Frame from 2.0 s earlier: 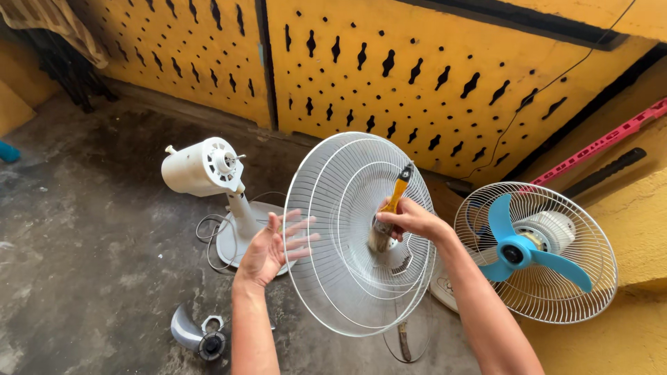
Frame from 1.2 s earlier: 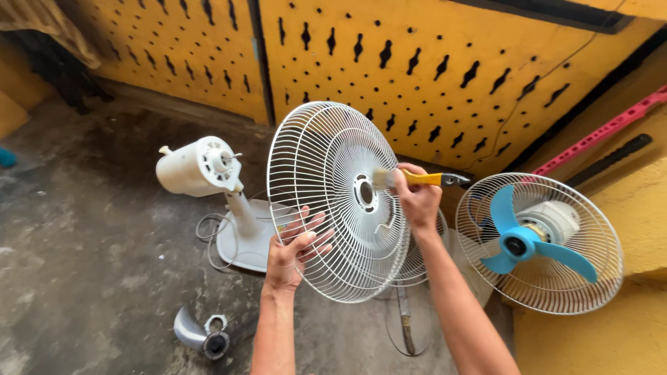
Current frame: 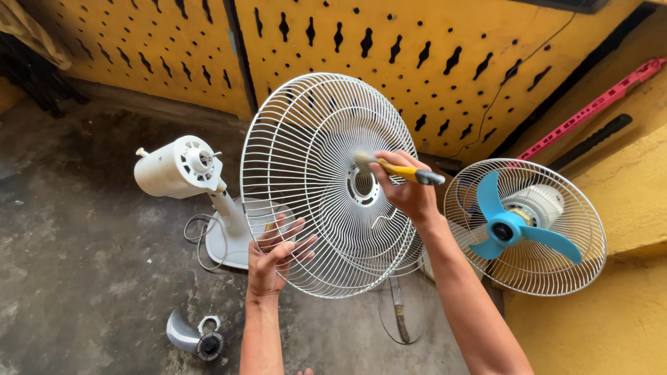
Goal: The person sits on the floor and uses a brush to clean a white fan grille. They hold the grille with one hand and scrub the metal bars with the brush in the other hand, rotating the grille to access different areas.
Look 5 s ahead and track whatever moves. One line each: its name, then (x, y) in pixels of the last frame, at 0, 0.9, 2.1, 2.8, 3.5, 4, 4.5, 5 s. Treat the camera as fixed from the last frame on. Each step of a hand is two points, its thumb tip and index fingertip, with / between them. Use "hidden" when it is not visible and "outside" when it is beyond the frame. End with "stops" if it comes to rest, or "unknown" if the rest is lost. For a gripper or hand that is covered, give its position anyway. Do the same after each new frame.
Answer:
white wire fan grille: (338, 185) (337, 186) (378, 184) (346, 169) (360, 176) (362, 180) (343, 175) (347, 181)
yellow-handled paintbrush: (398, 170) (404, 173) (424, 187) (381, 170) (417, 164) (384, 132) (362, 234) (340, 205)
left hand: (289, 247)/(286, 216) (291, 245)/(288, 215) (302, 255)/(295, 221) (313, 247)/(290, 217) (303, 256)/(286, 220) (295, 258)/(282, 220) (283, 251)/(271, 218) (297, 252)/(281, 216)
right hand: (375, 168)/(380, 157) (385, 175)/(386, 173) (435, 195)/(420, 198) (371, 176)/(371, 165) (397, 160)/(400, 156) (367, 142)/(363, 125) (368, 244)/(352, 238) (328, 215)/(324, 204)

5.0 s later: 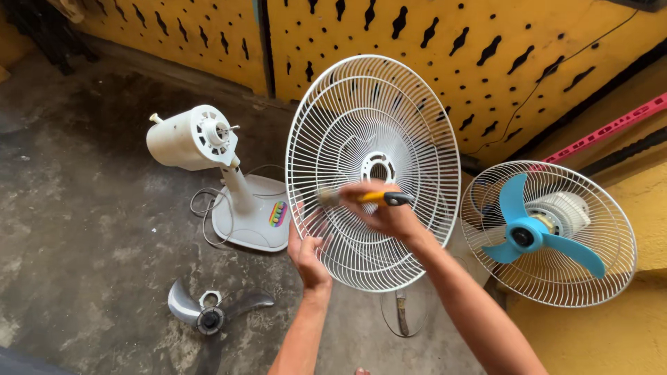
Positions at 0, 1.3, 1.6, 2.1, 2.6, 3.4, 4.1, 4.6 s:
white wire fan grille: (374, 173) (426, 204) (407, 216) (407, 232) (382, 181) (360, 193) (361, 200) (354, 192)
yellow-handled paintbrush: (365, 197) (430, 215) (438, 224) (443, 218) (491, 242) (417, 165) (409, 161) (441, 141)
left hand: (317, 241)/(302, 202) (447, 300)/(445, 259) (407, 253)/(408, 222) (282, 218)/(312, 218) (304, 224)/(312, 200) (315, 223)/(317, 203) (321, 227)/(324, 207) (319, 233)/(321, 213)
right hand: (352, 206)/(348, 195) (426, 226)/(409, 206) (436, 228)/(419, 210) (444, 214)/(425, 200) (491, 227)/(475, 220) (386, 162)/(389, 152) (388, 154)/(389, 148) (419, 137)/(419, 131)

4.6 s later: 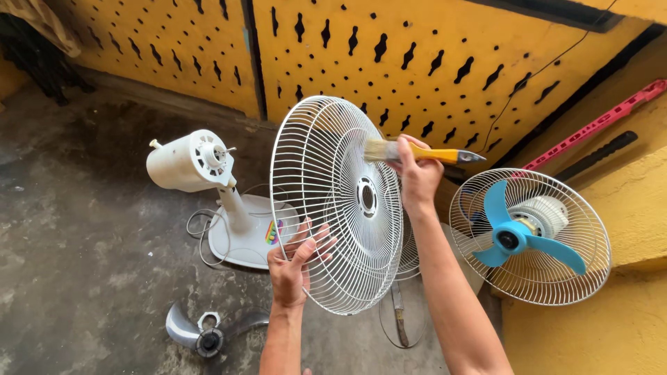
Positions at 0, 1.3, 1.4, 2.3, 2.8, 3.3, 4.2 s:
white wire fan grille: (342, 203) (330, 205) (332, 207) (394, 228) (399, 223) (327, 208) (189, 244)
yellow-handled paintbrush: (421, 153) (396, 198) (394, 214) (431, 226) (434, 237) (401, 225) (291, 207)
left hand: (310, 243)/(312, 224) (295, 236)/(293, 219) (294, 237)/(294, 220) (440, 283)/(444, 269) (417, 245)/(402, 218) (353, 227)/(332, 210) (44, 256)/(79, 255)
right hand: (401, 150)/(401, 145) (375, 207)/(372, 204) (382, 215)/(383, 213) (419, 220)/(407, 209) (423, 220)/(408, 211) (400, 212)/(385, 209) (274, 218)/(270, 208)

